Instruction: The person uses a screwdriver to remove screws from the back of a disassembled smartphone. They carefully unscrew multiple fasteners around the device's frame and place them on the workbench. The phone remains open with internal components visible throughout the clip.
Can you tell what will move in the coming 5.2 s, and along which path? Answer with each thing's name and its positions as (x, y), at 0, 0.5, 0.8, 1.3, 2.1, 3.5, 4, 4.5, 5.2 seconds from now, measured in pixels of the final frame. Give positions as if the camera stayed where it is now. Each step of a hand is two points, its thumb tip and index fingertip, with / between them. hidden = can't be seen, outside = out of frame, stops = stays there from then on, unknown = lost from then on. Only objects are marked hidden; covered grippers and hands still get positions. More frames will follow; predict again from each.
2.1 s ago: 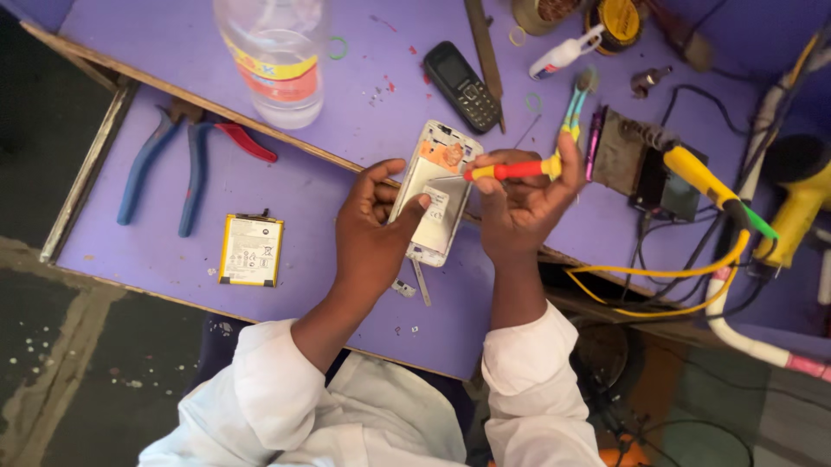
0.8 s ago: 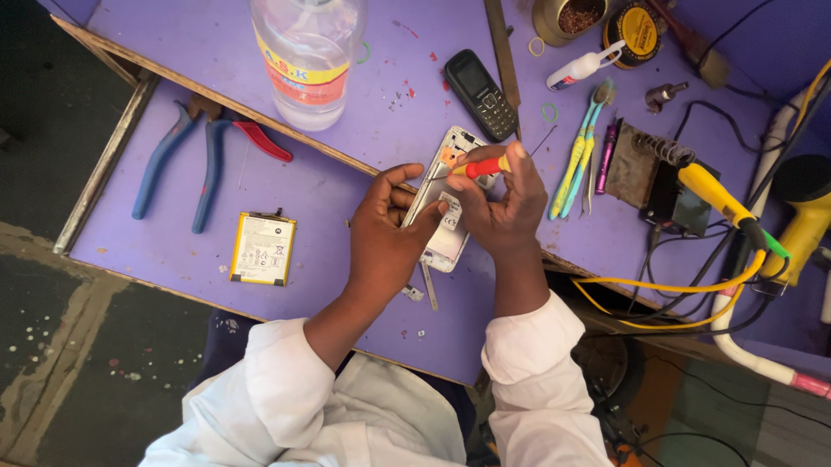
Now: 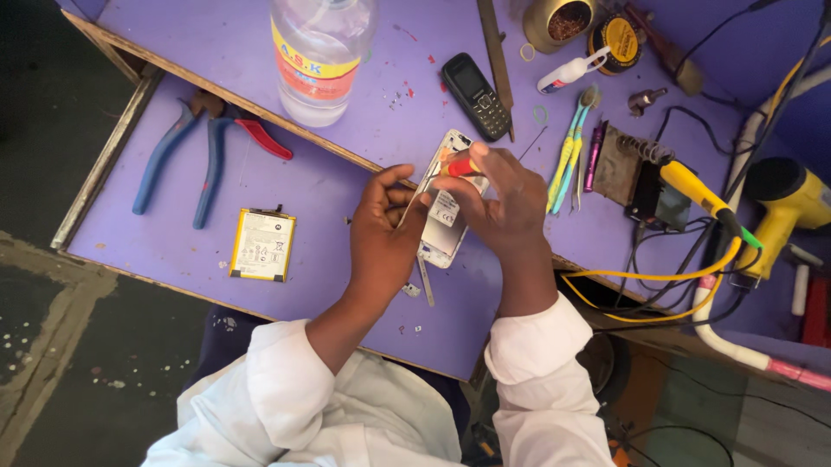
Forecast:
white opened smartphone: (445, 198) (437, 222) (432, 223) (436, 233) (479, 266) (484, 292) (472, 284) stops
red and yellow screwdriver: (461, 166) (451, 202) (441, 205) (449, 211) (497, 252) (519, 291) (491, 259) (496, 264) (491, 266)
left hand: (426, 198)/(410, 171) (415, 223)/(402, 217) (410, 227)/(413, 239) (415, 235)/(415, 251) (455, 266)/(454, 282) (458, 294)/(454, 309) (448, 287)/(451, 294) stops
right hand: (436, 179)/(482, 147) (431, 209)/(472, 186) (429, 208)/(465, 201) (455, 216)/(484, 197) (473, 260)/(519, 245) (471, 297)/(552, 270) (474, 261)/(519, 220) (491, 268)/(522, 236) (472, 275)/(496, 254)

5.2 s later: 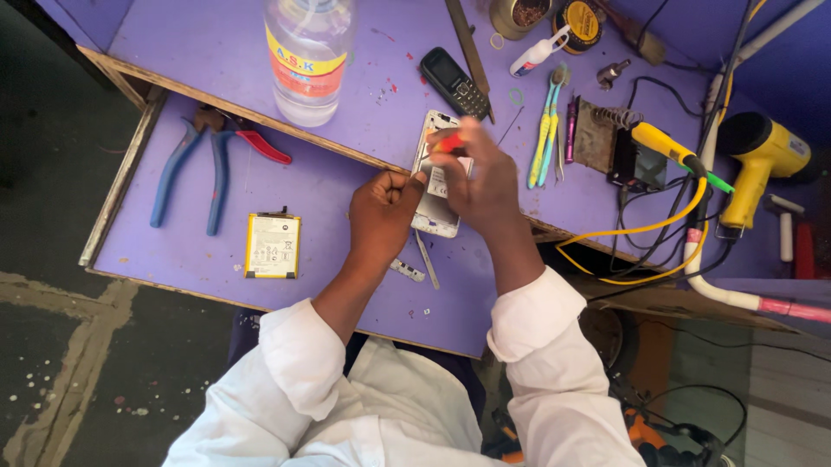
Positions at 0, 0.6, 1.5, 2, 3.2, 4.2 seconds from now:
white opened smartphone: (441, 174) (443, 144) (463, 147) (499, 152) (582, 124) (579, 124)
red and yellow screwdriver: (448, 144) (436, 14) (461, 18) (592, 125) (654, 131) (653, 132)
left hand: (421, 175)/(422, 190) (425, 140)/(423, 156) (444, 144)/(443, 163) (478, 158)/(468, 166) (605, 145)/(600, 138) (598, 149)/(595, 145)
right hand: (436, 156)/(448, 130) (424, 27)/outside (448, 34)/outside (582, 131)/(638, 105) (643, 137)/(687, 116) (638, 141)/(685, 116)

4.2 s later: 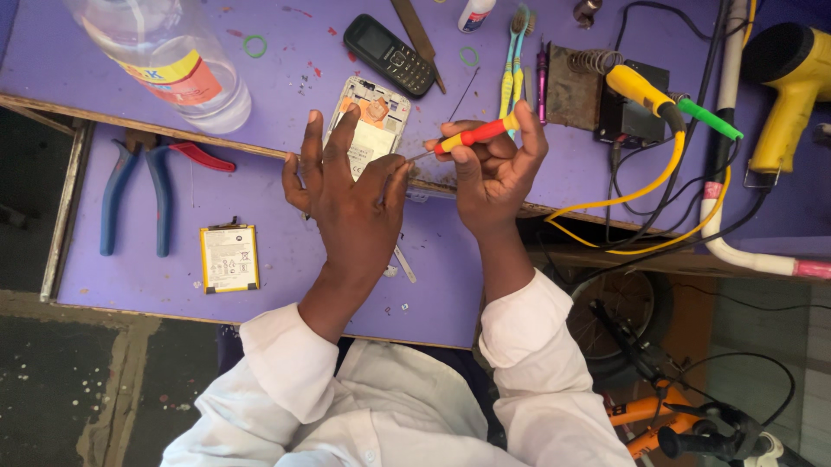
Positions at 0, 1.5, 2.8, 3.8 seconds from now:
white opened smartphone: (366, 140) (320, 194) (317, 305) (337, 274)
red and yellow screwdriver: (475, 135) (380, 97) (359, 135) (378, 128)
left hand: (404, 170)/(399, 164) (323, 173)/(279, 166) (321, 210)/(321, 228) (349, 184)/(342, 163)
right hand: (457, 150)/(516, 106) (368, 116)/(415, 68) (351, 150)/(379, 93) (368, 144)/(409, 86)

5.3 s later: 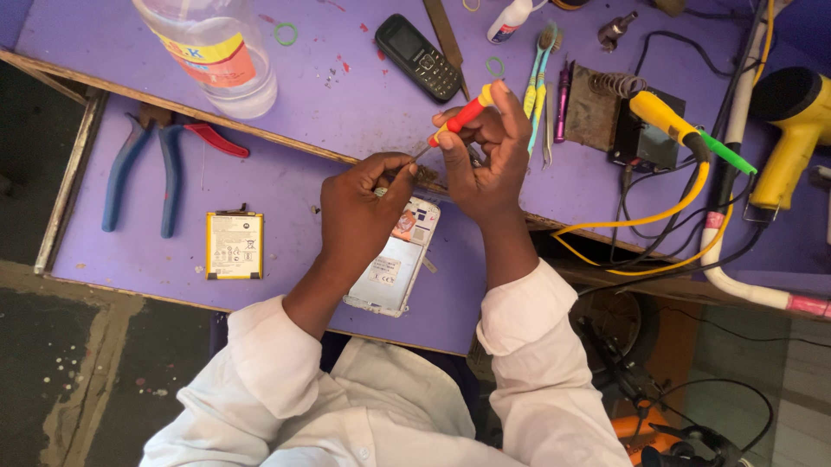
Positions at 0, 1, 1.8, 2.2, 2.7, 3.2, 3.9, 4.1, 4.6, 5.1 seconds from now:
white opened smartphone: (392, 254) (349, 366) (261, 341) (228, 350) (224, 359) (227, 354) (215, 346) (218, 350) (229, 361) (250, 372)
red and yellow screwdriver: (458, 121) (469, 115) (428, 290) (363, 389) (328, 396) (326, 380) (284, 383) (272, 394) (302, 409) (311, 441)
left hand: (412, 168)/(412, 159) (350, 264)/(359, 283) (267, 354)/(274, 290) (253, 367)/(247, 302) (246, 369)/(239, 309) (247, 363)/(244, 306) (233, 353)/(228, 296) (237, 356)/(233, 301) (249, 369)/(246, 314) (269, 379)/(265, 329)
right hand: (442, 136)/(496, 84) (450, 134)/(512, 83) (399, 296)/(500, 284) (341, 379)/(436, 435) (306, 380)/(369, 443) (310, 364)/(364, 424) (293, 383)/(315, 425) (279, 386)/(298, 425) (313, 417)/(353, 440) (301, 448)/outside

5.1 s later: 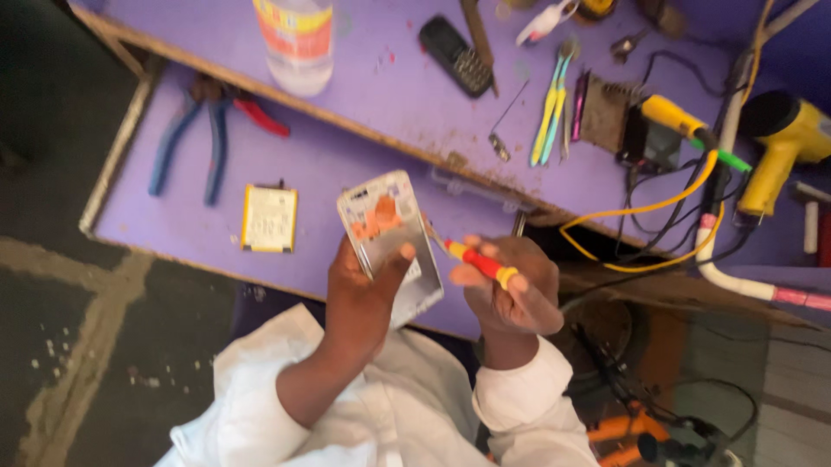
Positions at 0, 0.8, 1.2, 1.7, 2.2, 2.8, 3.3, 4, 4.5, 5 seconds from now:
white opened smartphone: (390, 246) (385, 267) (386, 277) (373, 282) (368, 283) (370, 269) (374, 256) stops
red and yellow screwdriver: (476, 261) (466, 264) (457, 286) (440, 293) (430, 276) (443, 275) (451, 248) (451, 248) (444, 251) (432, 248)
left hand: (409, 249)/(399, 217) (397, 261)/(390, 233) (398, 271)/(388, 239) (386, 275)/(374, 243) (379, 276)/(369, 245) (385, 267)/(374, 234) (390, 254)/(378, 220) (393, 253)/(381, 220) (390, 254)/(379, 226) (386, 251)/(374, 223)
right hand: (455, 279)/(515, 273) (451, 288)/(492, 268) (456, 297)/(491, 297) (410, 300)/(469, 293) (428, 279)/(457, 283) (420, 283)/(465, 287) (446, 274)/(500, 255) (442, 256)/(491, 251) (416, 261)/(470, 245) (423, 242)/(452, 240)

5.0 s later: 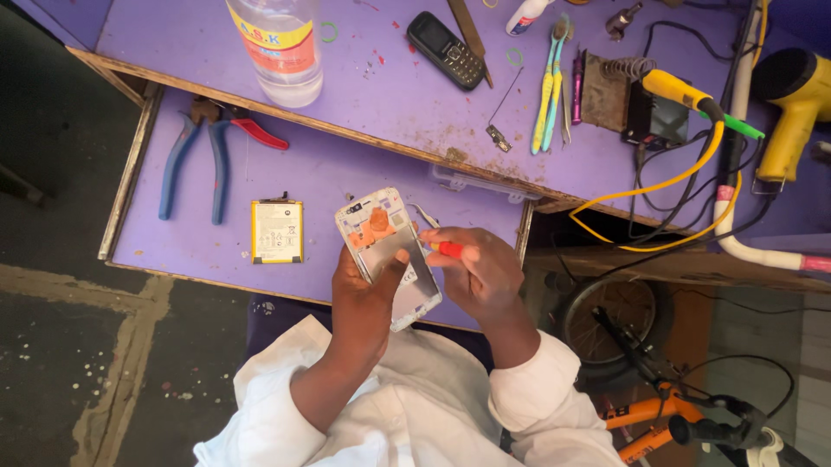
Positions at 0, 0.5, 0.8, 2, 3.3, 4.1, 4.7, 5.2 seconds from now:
white opened smartphone: (388, 259) (361, 257) (346, 252) (356, 224) (355, 216) (393, 214) (397, 230) (395, 239)
red and yellow screwdriver: (448, 248) (489, 140) (428, 25) (433, 27) (438, 32) (502, 205) (493, 230) (497, 238)
left hand: (402, 255)/(387, 227) (374, 250)/(358, 222) (354, 244)/(337, 213) (358, 222)/(332, 192) (361, 221)/(319, 177) (424, 236)/(417, 212) (425, 252)/(423, 235) (426, 263)/(426, 249)
right hand: (438, 243)/(467, 238) (480, 150)/(545, 120) (422, 34)/outside (426, 33)/outside (430, 37)/(469, 4) (506, 207)/(544, 185) (494, 232)/(532, 208) (490, 242)/(539, 215)

